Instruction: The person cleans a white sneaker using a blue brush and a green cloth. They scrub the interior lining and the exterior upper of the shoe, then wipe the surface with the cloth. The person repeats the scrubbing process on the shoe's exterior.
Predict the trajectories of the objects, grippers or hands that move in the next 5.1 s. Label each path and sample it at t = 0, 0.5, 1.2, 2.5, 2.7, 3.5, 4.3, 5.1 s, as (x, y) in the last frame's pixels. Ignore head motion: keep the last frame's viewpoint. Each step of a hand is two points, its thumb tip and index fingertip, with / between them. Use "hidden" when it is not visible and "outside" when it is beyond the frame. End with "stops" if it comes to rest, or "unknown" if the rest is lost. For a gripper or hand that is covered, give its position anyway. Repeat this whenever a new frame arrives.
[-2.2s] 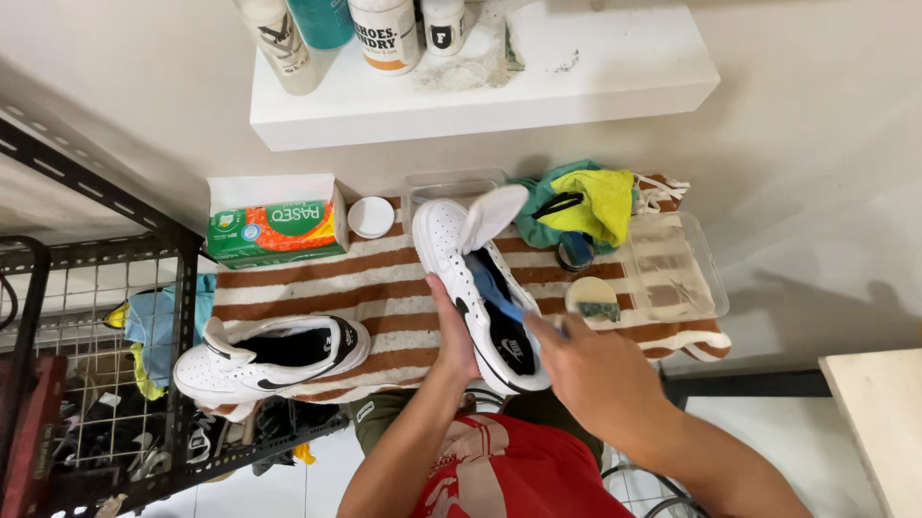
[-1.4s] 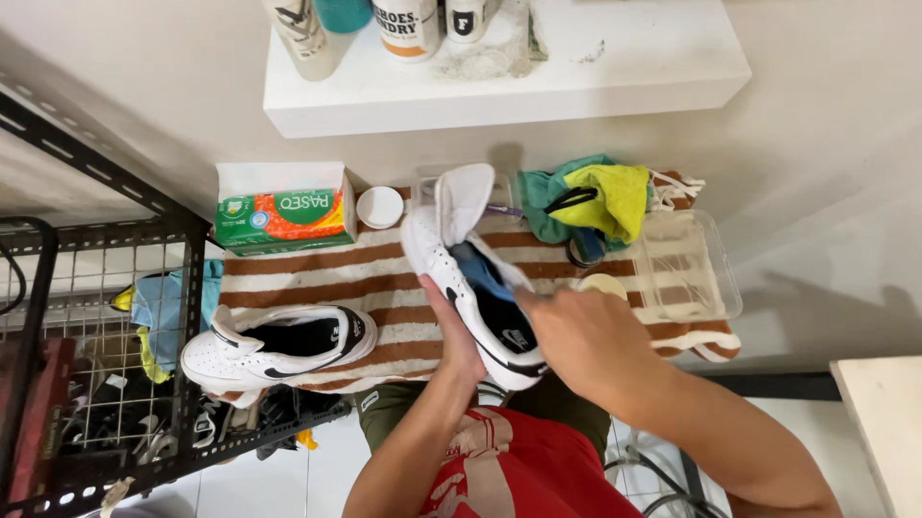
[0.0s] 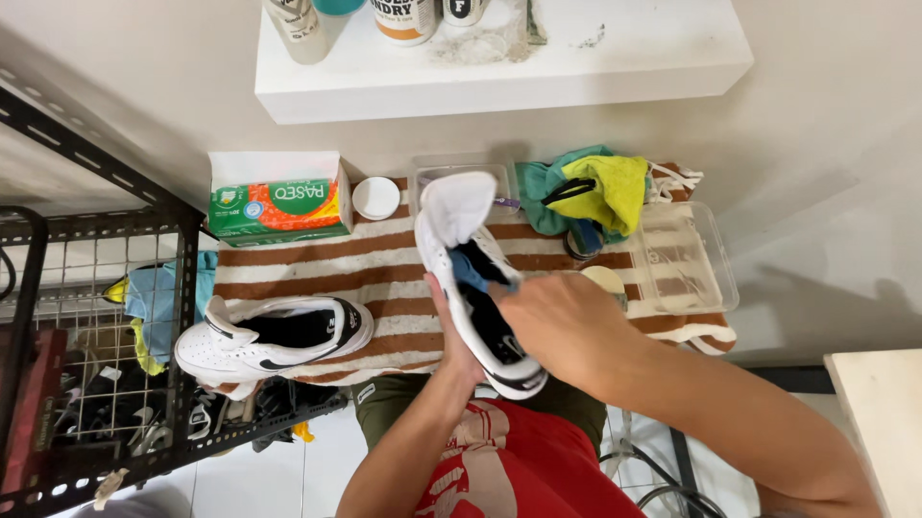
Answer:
white sneaker with black swoosh: (475, 295) (439, 283) (427, 291) (455, 274) (476, 282) (438, 266) (457, 277) (431, 266)
blue long-handled brush: (490, 289) (508, 305) (721, 262) (682, 333) (533, 335) (522, 314) (500, 275) (500, 322)
left hand: (431, 264)/(499, 269) (374, 263)/(427, 261) (384, 299)/(437, 282) (403, 263)/(480, 253) (427, 274)/(472, 248) (388, 270)/(435, 236) (409, 246)/(456, 256) (381, 264)/(445, 240)
right hand: (524, 320)/(519, 314) (548, 318)/(544, 331) (758, 300)/(725, 257) (729, 384)/(710, 343) (567, 384)/(545, 344) (573, 360)/(532, 313) (535, 320)/(508, 290) (525, 356)/(519, 345)

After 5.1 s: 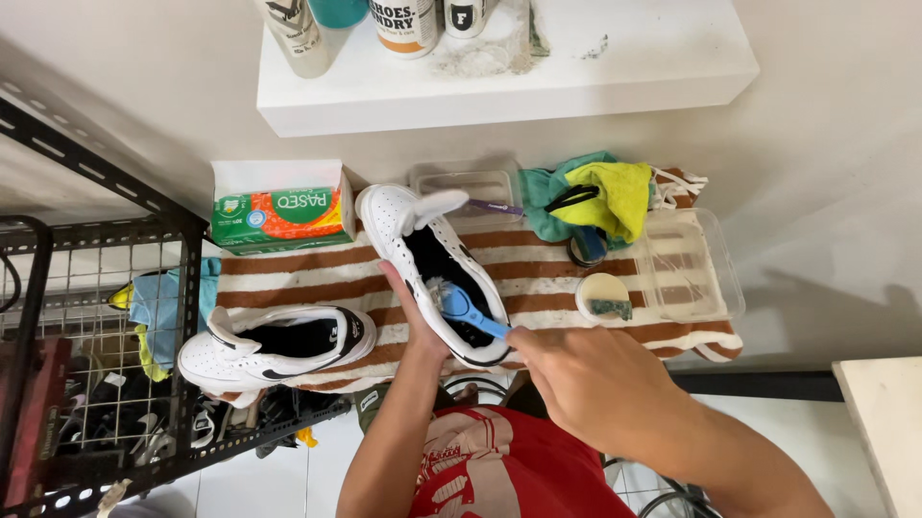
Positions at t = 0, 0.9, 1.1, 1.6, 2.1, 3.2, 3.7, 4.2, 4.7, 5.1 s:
white sneaker with black swoosh: (434, 275) (430, 268) (454, 279) (442, 278) (454, 276) (437, 285) (435, 283) (443, 283) (448, 279) (472, 286)
blue long-handled brush: (503, 332) (514, 306) (503, 285) (510, 334) (494, 304) (587, 310) (710, 286) (741, 296) (755, 313) (517, 317)
left hand: (382, 274)/(447, 247) (367, 247)/(419, 243) (396, 248)/(443, 257) (381, 245)/(432, 244) (397, 243)/(443, 242) (388, 283)/(432, 262) (385, 277)/(459, 264) (394, 268)/(479, 261) (396, 263)/(480, 258) (426, 279)/(506, 262)
right hand: (529, 367)/(522, 355) (544, 344)/(547, 360) (542, 330)/(530, 313) (549, 356)/(526, 343) (539, 346)/(502, 312) (623, 335)/(585, 315) (732, 306)/(715, 287) (759, 330)/(749, 307) (776, 359)/(761, 297) (545, 374)/(518, 322)

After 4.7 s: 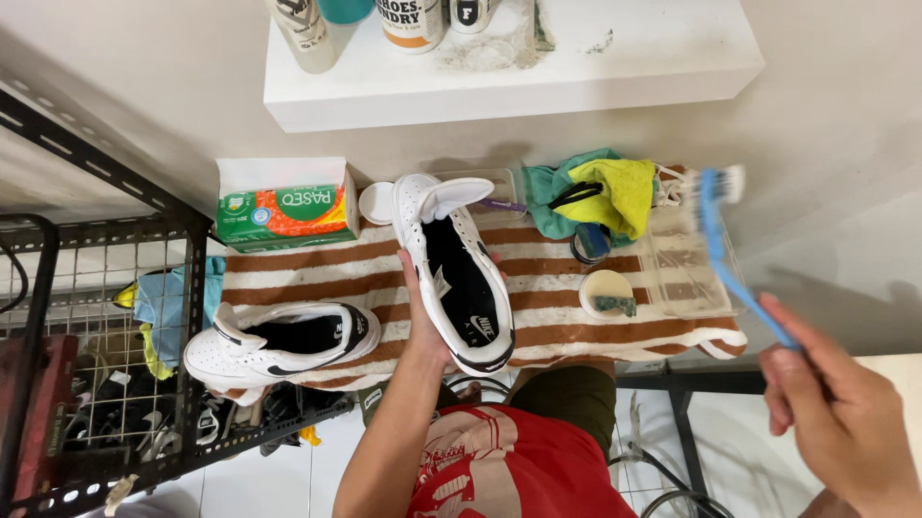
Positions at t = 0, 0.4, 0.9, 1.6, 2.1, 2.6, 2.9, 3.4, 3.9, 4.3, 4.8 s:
white sneaker with black swoosh: (452, 275) (476, 282) (472, 286) (467, 285) (443, 269) (455, 275) (459, 274) (488, 301) (491, 299) (483, 306) (487, 298)
blue long-handled brush: (759, 309) (522, 312) (490, 277) (482, 267) (514, 308) (490, 265) (524, 300) (502, 293) (515, 269) (480, 352) (521, 269)
left hand: (401, 258)/(485, 254) (431, 274)/(510, 258) (443, 255)/(503, 261) (424, 255)/(480, 263) (384, 239)/(432, 247) (412, 242)/(461, 252) (415, 224)/(461, 248) (460, 281)/(511, 281) (465, 271)/(501, 284) (457, 268)/(509, 283) (459, 255)/(476, 258)
right hand: (780, 355)/(766, 293) (549, 369)/(523, 317) (526, 317)/(514, 306) (513, 304)/(511, 310) (563, 334)/(551, 341) (528, 294)/(524, 294) (538, 299)/(581, 310) (508, 284)/(537, 277) (517, 267)/(535, 243) (477, 349)/(496, 323) (523, 271)/(534, 238)

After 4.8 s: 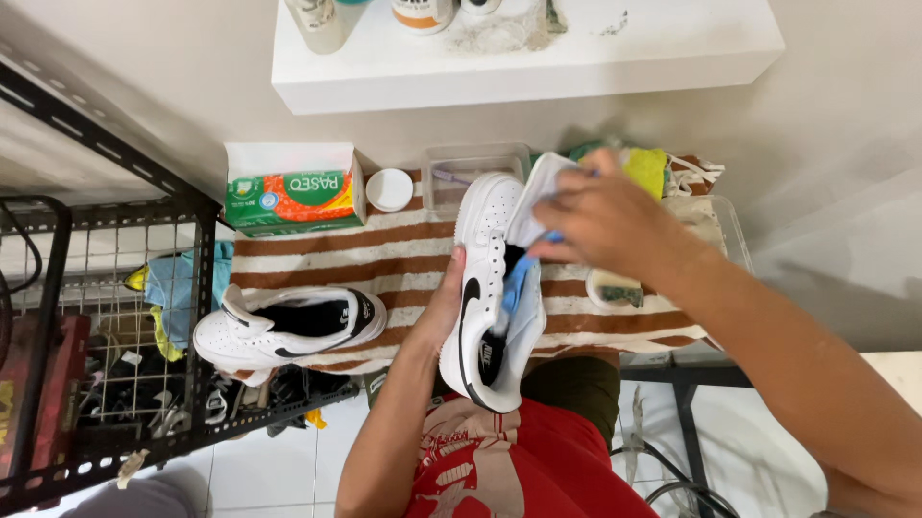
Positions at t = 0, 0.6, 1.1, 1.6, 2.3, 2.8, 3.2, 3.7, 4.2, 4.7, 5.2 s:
white sneaker with black swoosh: (494, 288) (495, 284) (497, 296) (464, 280) (454, 282) (456, 276) (470, 273) (520, 303) (506, 299) (514, 301) (503, 292)
blue long-handled brush: (529, 259) (530, 263) (507, 332) (820, 212) (761, 261) (837, 253) (818, 249) (588, 270) (528, 290) (521, 307) (531, 261)
left hand: (467, 244)/(484, 248) (470, 241)/(486, 252) (479, 239)/(498, 254) (433, 265)/(499, 284) (445, 270)/(500, 274) (423, 265)/(502, 275) (436, 259)/(503, 271) (487, 273)/(529, 287) (479, 271)/(540, 291) (490, 277)/(528, 294) (477, 265)/(508, 292)
right hand: (531, 261)/(543, 228) (537, 267)/(553, 226) (505, 334)/(519, 297) (826, 229)/(845, 229) (766, 271)/(763, 266) (846, 271)/(850, 253) (834, 262)/(840, 251) (593, 278)/(606, 274) (556, 288)/(538, 287) (527, 298)/(523, 289) (542, 257)/(542, 247)

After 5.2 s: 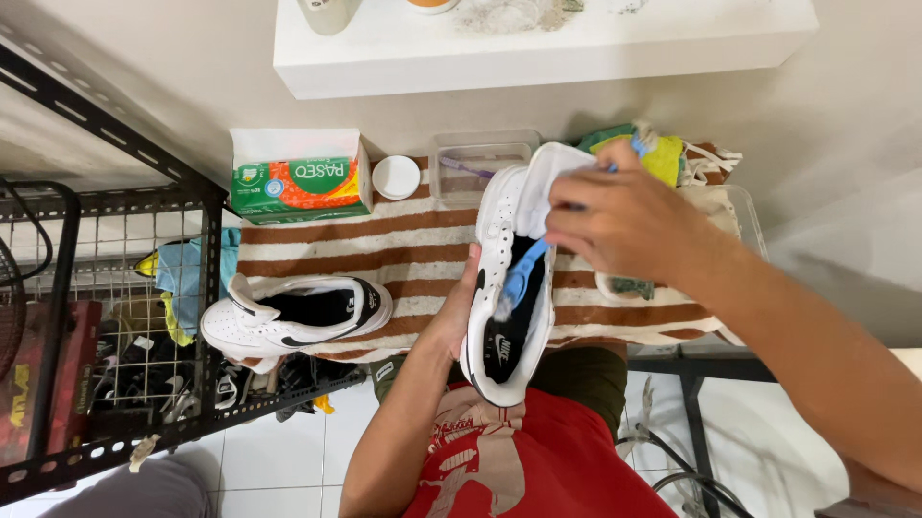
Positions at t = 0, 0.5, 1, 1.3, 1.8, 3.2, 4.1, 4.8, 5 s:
blue long-handled brush: (539, 249) (525, 299) (524, 311) (527, 307) (533, 306) (520, 272) (524, 291) (542, 259) (528, 298)
left hand: (484, 253)/(515, 281) (480, 238)/(496, 261) (484, 235)/(494, 259) (481, 238)/(501, 256) (485, 244)/(506, 263) (475, 248)/(514, 275) (474, 232)/(506, 247) (470, 233)/(494, 247) (471, 231)/(498, 248)
right hand: (551, 245)/(550, 235) (535, 285)/(531, 286) (523, 300)/(533, 297) (526, 292)/(535, 290) (533, 298)/(540, 290) (528, 271)/(538, 260) (541, 277)/(536, 278) (547, 250)/(560, 246) (532, 287)/(541, 288)

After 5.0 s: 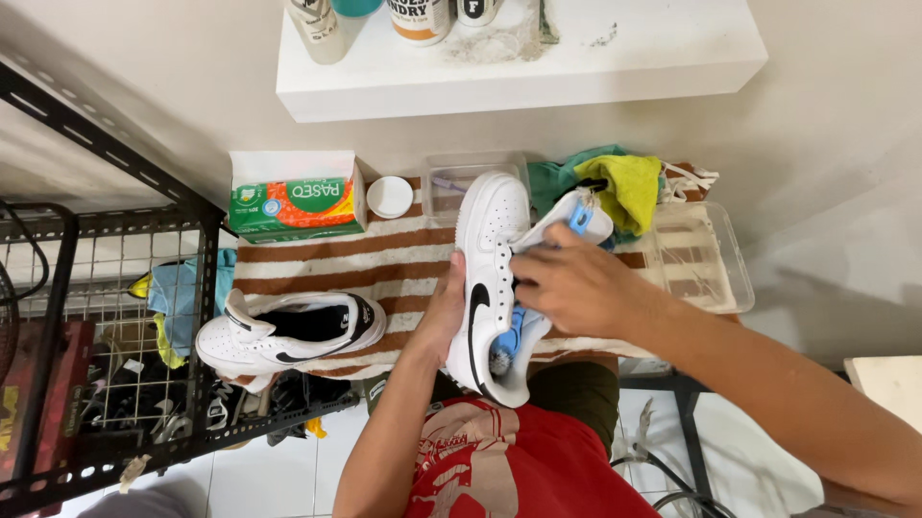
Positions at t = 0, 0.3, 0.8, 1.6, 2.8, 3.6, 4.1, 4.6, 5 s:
white sneaker with black swoosh: (494, 285) (492, 285) (499, 287) (468, 262) (472, 272) (415, 277) (435, 283) (448, 289) (459, 283)
blue long-handled brush: (519, 314) (503, 320) (498, 297) (549, 281) (513, 275) (745, 275) (693, 284) (678, 293) (678, 293)
green cloth: (555, 177) (555, 177) (555, 177) (555, 177) (555, 177) (555, 177) (555, 177) (531, 184) (591, 171)
left hand: (462, 249)/(489, 266) (465, 250)/(504, 262) (462, 264)/(499, 295) (417, 255)/(463, 250) (417, 249)/(458, 256) (368, 282)/(424, 263) (388, 278)/(458, 267) (394, 263)/(468, 269) (410, 271)/(482, 269)
right hand: (522, 303)/(531, 303) (509, 314)/(515, 312) (515, 290)/(516, 287) (614, 331)/(557, 304) (553, 325)/(546, 330) (740, 291)/(726, 270) (695, 286)/(702, 259) (573, 212)/(575, 212) (736, 111)/(733, 136)

